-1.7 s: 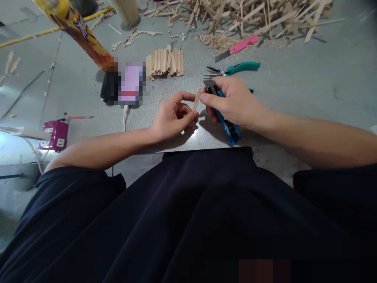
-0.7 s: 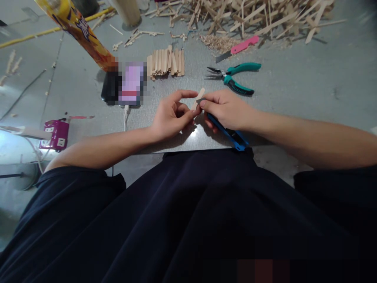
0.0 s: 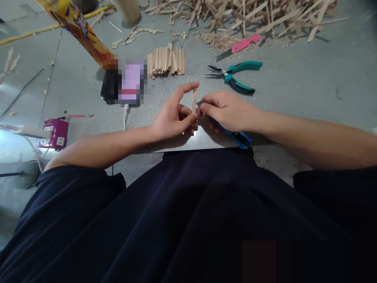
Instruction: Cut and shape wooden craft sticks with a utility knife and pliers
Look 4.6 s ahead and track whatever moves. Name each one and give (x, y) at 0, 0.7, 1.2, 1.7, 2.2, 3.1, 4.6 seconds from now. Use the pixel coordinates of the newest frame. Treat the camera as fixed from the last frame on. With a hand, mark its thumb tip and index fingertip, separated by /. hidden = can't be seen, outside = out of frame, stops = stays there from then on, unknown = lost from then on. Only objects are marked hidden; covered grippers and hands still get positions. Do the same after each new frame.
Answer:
blue utility knife: (224, 128) (226, 132) (228, 136) (227, 131) (225, 129) (223, 126) (221, 125)
left hand: (205, 116)/(198, 86) (200, 122)/(201, 92) (198, 123)/(201, 95) (204, 121)/(198, 87) (202, 119)/(197, 84) (199, 118)/(197, 89) (197, 110)/(194, 91)
right hand: (191, 108)/(203, 119) (199, 111)/(207, 122) (193, 114)/(207, 123) (184, 113)/(205, 120) (185, 108)/(204, 120) (188, 108)/(204, 115) (185, 106)/(203, 112)

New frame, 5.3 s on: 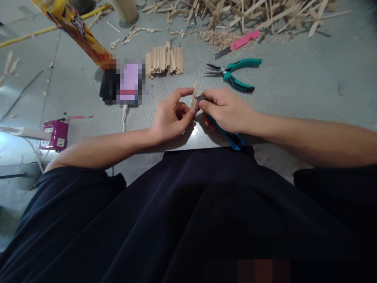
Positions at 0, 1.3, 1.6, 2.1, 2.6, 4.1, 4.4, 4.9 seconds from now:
wooden craft stick: (194, 97) (195, 98) (196, 99) (194, 96) (202, 135) (196, 95) (198, 76) (189, 109)
blue utility knife: (221, 126) (222, 130) (223, 130) (226, 119) (234, 72) (241, 59) (243, 56) (226, 77)
left hand: (199, 111)/(196, 93) (192, 114)/(196, 94) (198, 113)/(197, 95) (194, 110)/(194, 100) (187, 129)/(193, 134) (183, 94)/(188, 98) (182, 77)/(184, 81) (175, 111)/(178, 112)
right hand: (190, 104)/(203, 113) (190, 104)/(199, 115) (191, 107)/(200, 116) (197, 113)/(206, 116) (217, 78)/(212, 78) (225, 60)/(220, 64) (227, 54)/(222, 61) (212, 78)/(218, 81)

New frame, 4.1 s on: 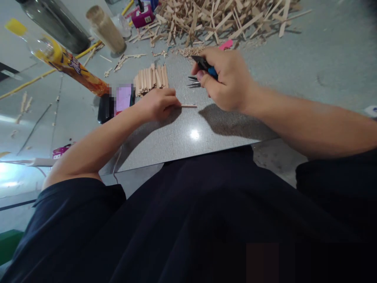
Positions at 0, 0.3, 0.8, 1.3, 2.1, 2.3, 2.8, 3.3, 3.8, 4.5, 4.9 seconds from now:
wooden craft stick: (186, 105) (185, 88) (180, 119) (183, 120) stops
blue utility knife: (213, 72) (214, 70) (205, 88) (213, 111) stops
left hand: (173, 107)/(179, 109) (170, 91)/(173, 94) (167, 123)/(170, 124) (175, 122)/(176, 125) (174, 124)/(177, 123) (175, 124)/(177, 123) (178, 124)/(178, 124) (178, 124)/(178, 125) stops
right hand: (199, 76)/(195, 80) (200, 71)/(196, 77) (193, 91)/(198, 93) (187, 124)/(192, 114) (191, 124)/(193, 118) (191, 124)/(193, 119) (189, 126)/(191, 121) stops

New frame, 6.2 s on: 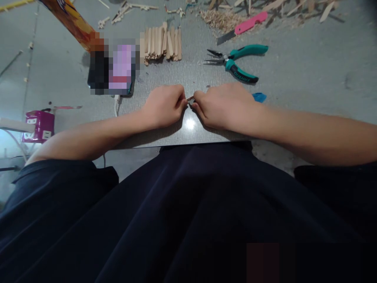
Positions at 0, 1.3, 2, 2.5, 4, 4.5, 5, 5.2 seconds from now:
wooden craft stick: (190, 98) (191, 95) (191, 99) (191, 100) (190, 97) (189, 91) (190, 86) (189, 89)
blue utility knife: (226, 101) (226, 98) (226, 99) (226, 100) (227, 101) (223, 99) (210, 98) (209, 103)
left hand: (183, 102)/(183, 106) (184, 96)/(181, 103) (186, 101)/(184, 106) (185, 104)/(183, 105) (183, 101)/(180, 105) (190, 92)/(176, 101) (202, 101)/(183, 105) (206, 106)/(186, 110)
right hand: (192, 105)/(198, 103) (194, 104)/(199, 103) (193, 103)/(200, 104) (192, 104)/(200, 105) (192, 102)/(197, 102) (193, 103)/(200, 108) (193, 98)/(191, 92) (189, 113)/(184, 96)

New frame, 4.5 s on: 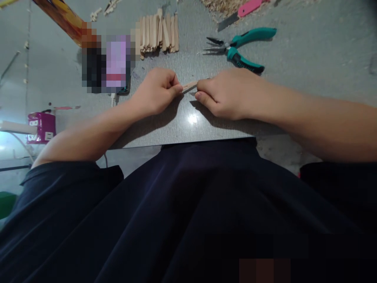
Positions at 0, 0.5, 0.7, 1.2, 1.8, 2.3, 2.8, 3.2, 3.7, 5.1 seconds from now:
wooden craft stick: (188, 86) (189, 79) (186, 84) (191, 90) (193, 95) stops
blue utility knife: (225, 93) (210, 92) (209, 98) (219, 84) (221, 81) (223, 94) (223, 95) (223, 95) (226, 95) (229, 96)
left hand: (189, 86)/(175, 96) (202, 96)/(181, 101) (205, 102)/(185, 106) (194, 89)/(181, 94) (188, 101)/(173, 109) (189, 101)/(178, 112) (187, 100)/(182, 114) (187, 101)/(179, 113) stops
right hand: (192, 98)/(201, 103) (192, 93)/(191, 87) (189, 110)/(183, 91) (203, 93)/(198, 98) (198, 92)/(205, 84) (198, 104)/(205, 101) (198, 102)/(207, 99) (197, 102)/(204, 98) (198, 102)/(205, 102) (194, 102)/(202, 101)

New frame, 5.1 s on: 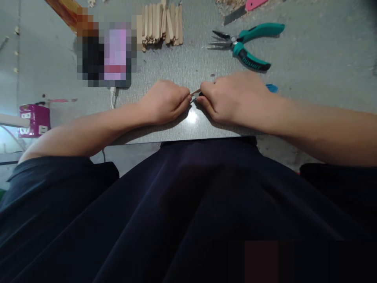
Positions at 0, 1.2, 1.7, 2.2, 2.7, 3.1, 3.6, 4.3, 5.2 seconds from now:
wooden craft stick: (196, 92) (195, 91) (195, 92) (195, 92) (195, 89) (198, 93) (198, 99) (200, 103) (198, 109)
blue utility knife: (232, 94) (228, 91) (231, 91) (232, 93) (230, 90) (232, 75) (232, 78) (248, 112) hidden
left hand: (191, 99)/(180, 109) (188, 94)/(178, 107) (189, 95)/(182, 105) (188, 96)/(181, 105) (188, 90)/(181, 103) (186, 102)/(181, 107) (189, 128)/(185, 120) (184, 130)/(185, 131) (185, 135)/(185, 129)
right hand: (196, 98)/(204, 98) (198, 98)/(206, 99) (197, 99)/(207, 101) (195, 98)/(203, 100) (199, 98)/(210, 102) (207, 80)/(213, 89) (205, 75)/(211, 95) (203, 110)/(215, 121) unknown

